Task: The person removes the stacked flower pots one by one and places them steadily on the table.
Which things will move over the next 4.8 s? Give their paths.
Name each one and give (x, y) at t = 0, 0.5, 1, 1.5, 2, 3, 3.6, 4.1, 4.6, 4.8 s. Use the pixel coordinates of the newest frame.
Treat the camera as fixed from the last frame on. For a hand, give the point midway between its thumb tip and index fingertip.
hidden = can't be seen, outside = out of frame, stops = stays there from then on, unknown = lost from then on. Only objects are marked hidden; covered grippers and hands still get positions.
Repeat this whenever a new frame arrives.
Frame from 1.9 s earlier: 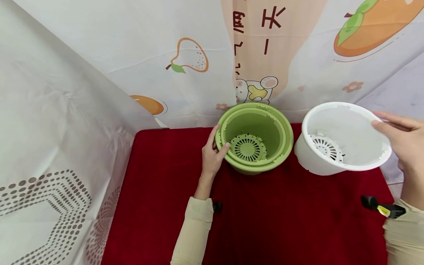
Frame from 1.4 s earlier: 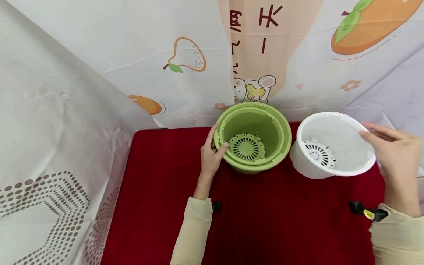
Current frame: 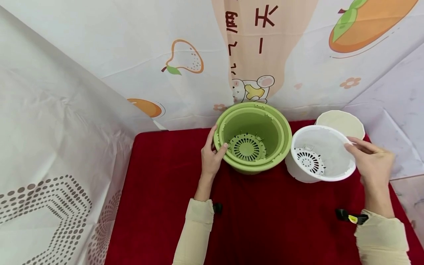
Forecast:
white plastic flower pot: (321, 154) (314, 156) stops
left hand: (220, 134) (220, 135) (219, 134) (220, 134) (220, 135) (221, 133) (224, 132) (226, 131) stops
right hand: (350, 141) (343, 145) (340, 148) (340, 148) (343, 149) (340, 137) (319, 134) (304, 132) (292, 130) (288, 131)

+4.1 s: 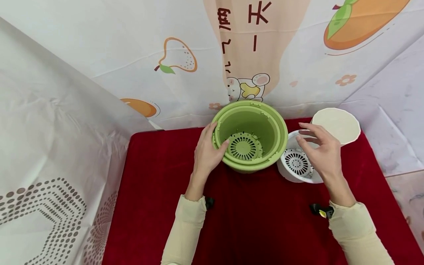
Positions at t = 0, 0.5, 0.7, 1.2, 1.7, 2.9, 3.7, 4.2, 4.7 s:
right hand: (300, 131) (288, 128) (284, 129) (284, 127) stops

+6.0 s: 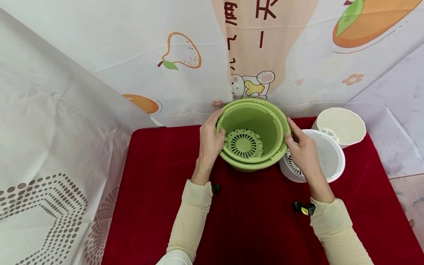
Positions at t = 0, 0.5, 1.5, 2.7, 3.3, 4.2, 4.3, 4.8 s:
smaller green plastic flower pot: (250, 133) (246, 132) (247, 132) (247, 134) (247, 132) (247, 127) (248, 125) (248, 121)
left hand: (220, 119) (216, 119) (214, 120) (215, 118) (215, 116) (215, 112) (214, 111) (212, 107)

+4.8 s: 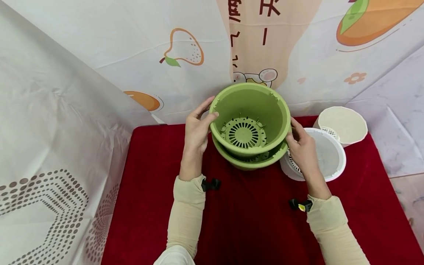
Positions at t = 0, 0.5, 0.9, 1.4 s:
smaller green plastic flower pot: (250, 119) (251, 113) (251, 110) (252, 109)
left hand: (214, 105) (213, 95) (210, 92) (209, 91)
right hand: (289, 122) (288, 123) (287, 127) (291, 131)

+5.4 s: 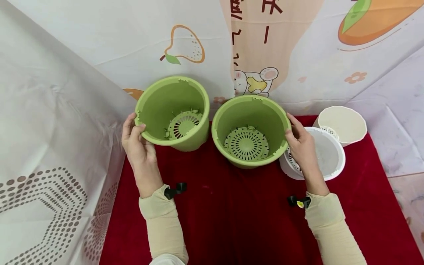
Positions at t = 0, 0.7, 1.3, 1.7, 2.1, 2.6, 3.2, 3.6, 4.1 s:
smaller green plastic flower pot: (173, 113) (179, 119) (181, 124) (182, 128) (180, 129) (179, 131) stops
left hand: (136, 119) (146, 122) (150, 129) (152, 132) (150, 135) (150, 139) stops

